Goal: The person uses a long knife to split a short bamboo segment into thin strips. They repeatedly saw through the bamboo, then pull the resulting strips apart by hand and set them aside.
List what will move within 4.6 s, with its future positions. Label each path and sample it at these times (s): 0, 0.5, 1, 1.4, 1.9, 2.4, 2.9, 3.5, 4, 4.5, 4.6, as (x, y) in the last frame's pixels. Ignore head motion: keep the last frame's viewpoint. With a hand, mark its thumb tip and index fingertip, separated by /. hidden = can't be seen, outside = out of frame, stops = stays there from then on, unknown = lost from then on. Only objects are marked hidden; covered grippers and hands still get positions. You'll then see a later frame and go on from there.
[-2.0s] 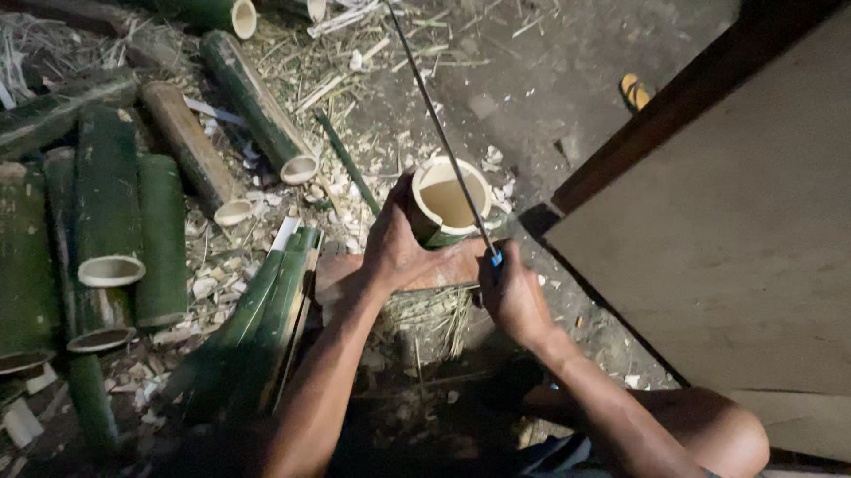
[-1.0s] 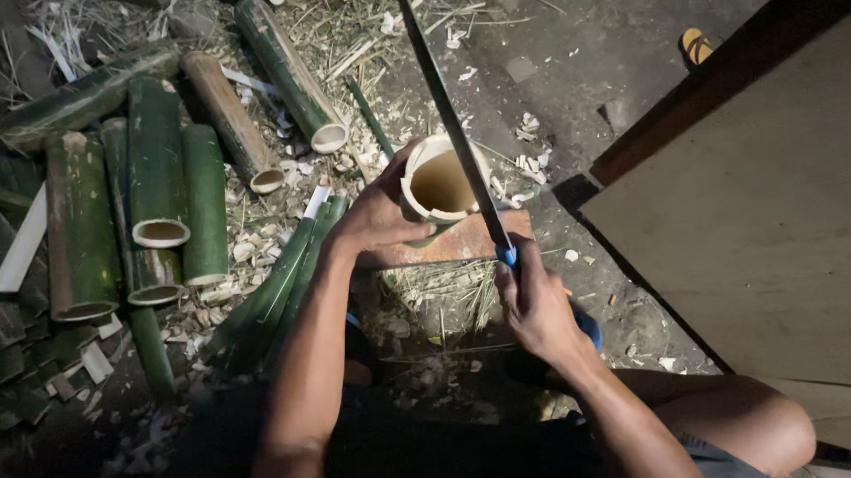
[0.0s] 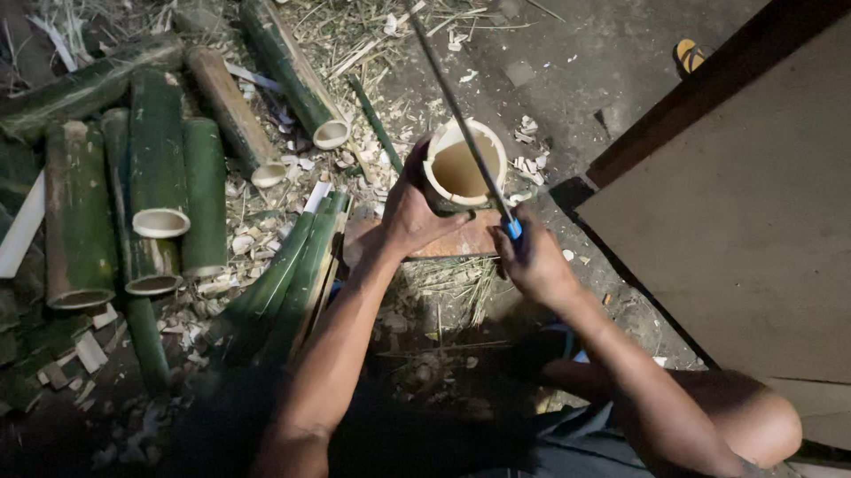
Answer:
long knife with blue handle: (472, 146) (468, 138) (499, 145) (478, 160) (502, 163) (465, 159) (480, 145) (503, 143) (486, 160) (481, 157) (479, 161)
green bamboo segment with split rim: (459, 181) (458, 172) (465, 180) (462, 195) (457, 193) (455, 192) (469, 179) (487, 175) (468, 178) (461, 184) (461, 186)
left hand: (471, 215)/(434, 133) (480, 201)/(416, 136) (466, 224)/(437, 136) (444, 229)/(444, 143) (441, 228)/(445, 144) (439, 225)/(437, 140) (480, 208)/(438, 137) (508, 204)/(449, 137) (497, 203)/(414, 154) (453, 227)/(436, 135) (453, 227)/(439, 136)
right hand: (499, 238)/(511, 230) (491, 228)/(504, 224) (518, 251)/(526, 222) (509, 268)/(519, 240) (527, 271)/(534, 251) (486, 254)/(495, 254) (517, 225)/(533, 215) (512, 232)/(524, 232) (506, 257)/(519, 219) (516, 265)/(528, 234) (513, 263)/(525, 234)

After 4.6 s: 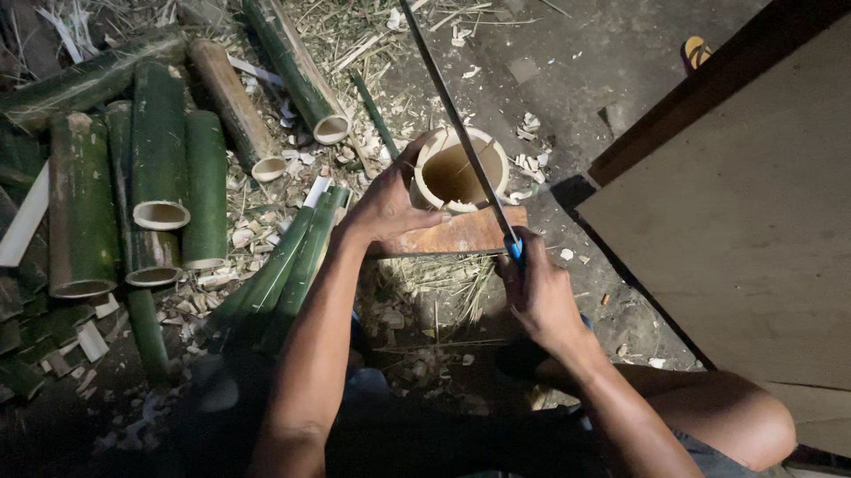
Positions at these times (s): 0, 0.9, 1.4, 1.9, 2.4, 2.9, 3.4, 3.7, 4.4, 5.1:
long knife with blue handle: (473, 157) (486, 144) (475, 161) (492, 153) (485, 152) (478, 150) (472, 151) (470, 136) (491, 136) (493, 230)
green bamboo segment with split rim: (456, 182) (471, 179) (464, 176) (469, 185) (462, 189) (453, 185) (459, 182) (452, 174) (480, 163) (431, 164)
left hand: (447, 223)/(434, 131) (479, 222)/(448, 131) (483, 210)/(412, 142) (463, 230)/(450, 135) (470, 229)/(444, 141) (461, 221)/(428, 137) (468, 218)/(431, 134) (460, 210)/(424, 121) (489, 205)/(438, 145) (458, 186)/(386, 141)
right hand: (506, 260)/(518, 231) (502, 239)/(508, 237) (498, 260)/(517, 240) (520, 263)/(529, 232) (501, 268)/(512, 238) (494, 260)/(507, 232) (515, 260)/(514, 241) (493, 253)/(507, 233) (519, 227)/(530, 212) (478, 262)/(512, 241)

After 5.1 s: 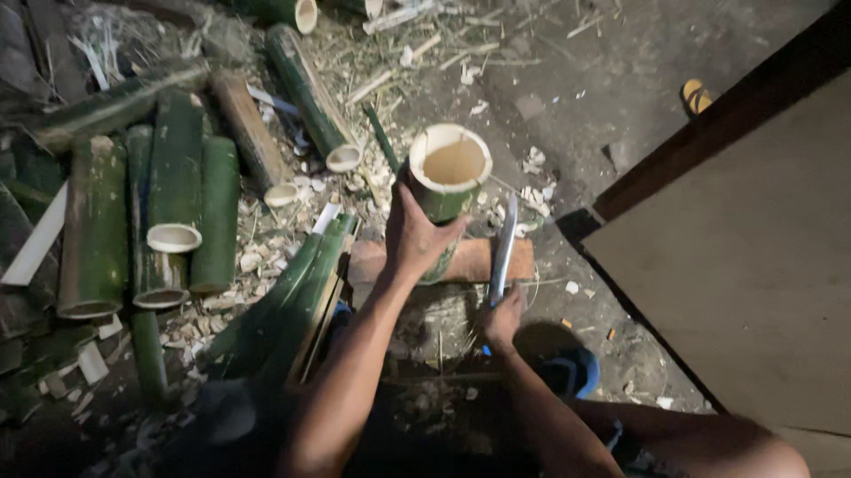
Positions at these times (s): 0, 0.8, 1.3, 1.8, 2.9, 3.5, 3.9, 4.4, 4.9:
long knife with blue handle: (503, 263) (481, 327) stops
green bamboo segment with split rim: (443, 197) (449, 233) (429, 237) (428, 235) (457, 228) (429, 227) (428, 229) (417, 217) (463, 232)
bunch of split bamboo strips: hidden hidden (471, 269) (496, 281) (482, 274) (483, 270) (526, 278) (517, 268) (492, 274)
left hand: (469, 218)/(400, 172) (496, 201)/(490, 192) (469, 180)/(465, 175) (464, 167)/(460, 154) (505, 223)/(508, 183) (443, 219)/(430, 218) (430, 201)/(417, 213) (417, 203)/(411, 208) (470, 264)/(453, 251)
right hand: (484, 292)/(518, 272) (457, 243)/(483, 214) (450, 277)/(480, 272) (535, 273)/(550, 264) (471, 254)/(491, 231) (498, 258)/(522, 237) (611, 250)/(618, 254) (558, 243)/(586, 235) (465, 280)/(481, 266)

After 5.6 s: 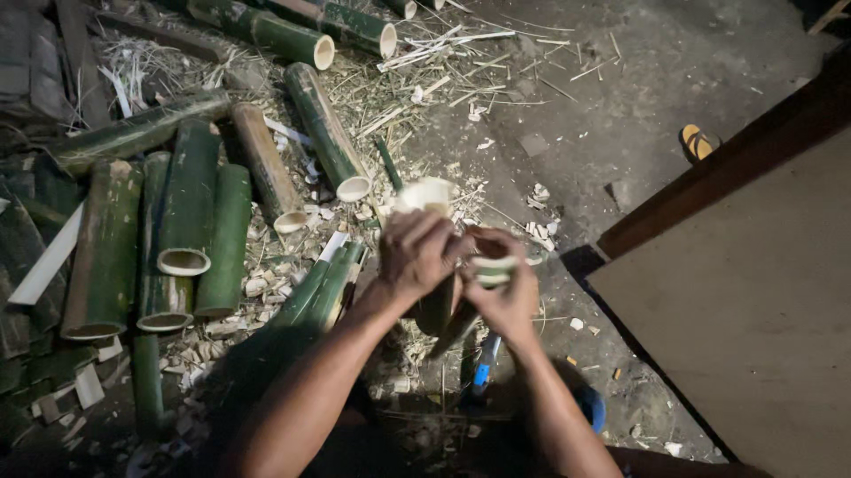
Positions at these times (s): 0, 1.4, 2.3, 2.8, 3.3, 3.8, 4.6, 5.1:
green bamboo segment with split rim: (431, 252) (456, 287) (376, 259) (476, 297) (386, 268) (344, 278) (209, 298) (237, 318)
bunch of split bamboo strips: (471, 299) (494, 323) (582, 336) (493, 347) (527, 351) (567, 343) (475, 296) (329, 301)
left hand: (470, 233)/(448, 232) (505, 264)/(491, 252) (291, 180)/(316, 204) (480, 237)/(483, 239) (297, 188)/(331, 188) (198, 224)/(243, 224) (328, 236)/(327, 211) (337, 244)/(339, 221)
right hand: (468, 274)/(486, 241) (484, 285)/(512, 253) (667, 310)/(688, 324) (484, 294)/(514, 271) (546, 337)/(578, 321) (679, 309)/(696, 318) (552, 247)/(572, 245) (375, 230)/(375, 232)

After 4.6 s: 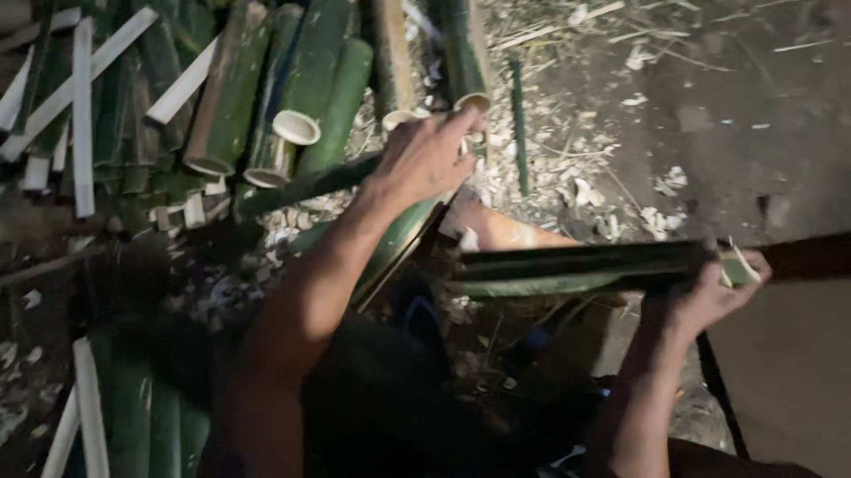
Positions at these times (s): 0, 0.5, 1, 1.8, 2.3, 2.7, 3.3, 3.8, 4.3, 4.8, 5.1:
long knife with blue handle: (565, 316) (565, 316) (565, 316) (565, 316) (565, 316) (565, 316) (565, 316) (564, 313) (689, 255) (693, 201) (666, 191)
green bamboo segment with split rim: (339, 179) (339, 204) (326, 187) stops
bunch of split bamboo strips: (592, 268) (421, 217) (388, 214) stops
smooth green bamboo segment: (338, 106) (338, 106) (338, 106) (343, 99) (426, 120) (574, 214) (626, 272) (624, 241) (605, 200) (606, 207) (614, 216)
left hand: (463, 152)/(471, 124) (450, 163)/(457, 139) (374, 203)/(364, 185) (342, 137)/(333, 146) (467, 129)/(455, 124) (595, 238)/(581, 130) (587, 312)/(654, 229) (617, 280)/(654, 176) (614, 233)/(630, 126) (606, 245)/(617, 135) (608, 255)/(630, 148)
right hand: (710, 247)/(735, 253) (488, 161)/(487, 162) (411, 223)/(410, 228) (387, 207)/(385, 210) (442, 183)/(484, 151) (542, 252)/(606, 202) (596, 292)/(608, 269) (547, 312)/(553, 310) (646, 285)/(652, 267) (650, 294)/(670, 291) (636, 290)/(658, 281)

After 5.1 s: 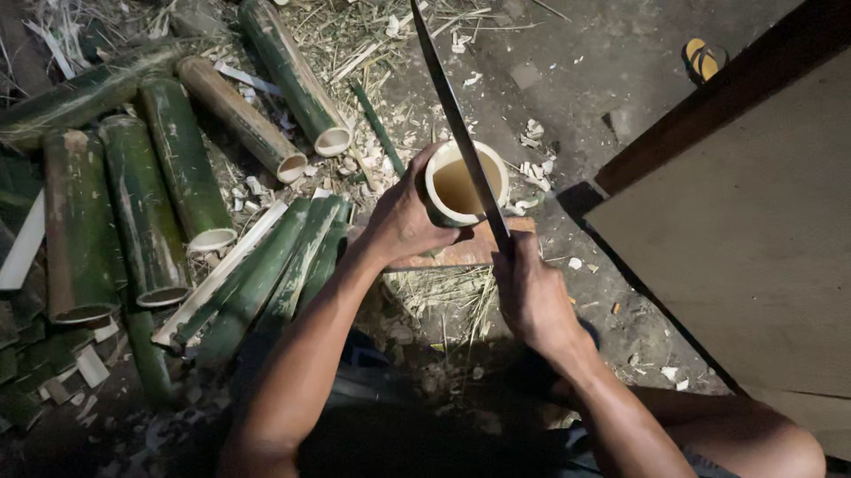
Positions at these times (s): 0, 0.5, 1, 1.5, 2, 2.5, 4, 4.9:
long knife with blue handle: (472, 166) (467, 173) (488, 176) (499, 172) (480, 176) (502, 206) (494, 159) (488, 166)
smooth green bamboo segment: (459, 199) (461, 201) (476, 194) (485, 195) (467, 194) (488, 204) (471, 197) (465, 198)
left hand: (468, 235)/(436, 139) (472, 234)/(444, 141) (485, 237)/(446, 148) (499, 228)/(452, 148) (501, 226)/(426, 162) (501, 242)/(459, 161) (474, 241)/(455, 147) (482, 232)/(454, 136)
right hand: (498, 257)/(511, 240) (493, 249)/(506, 238) (498, 262)/(497, 248) (513, 255)/(519, 246) (488, 250)/(494, 226) (495, 309)/(516, 242) (519, 272)/(531, 253) (503, 242)/(518, 232)

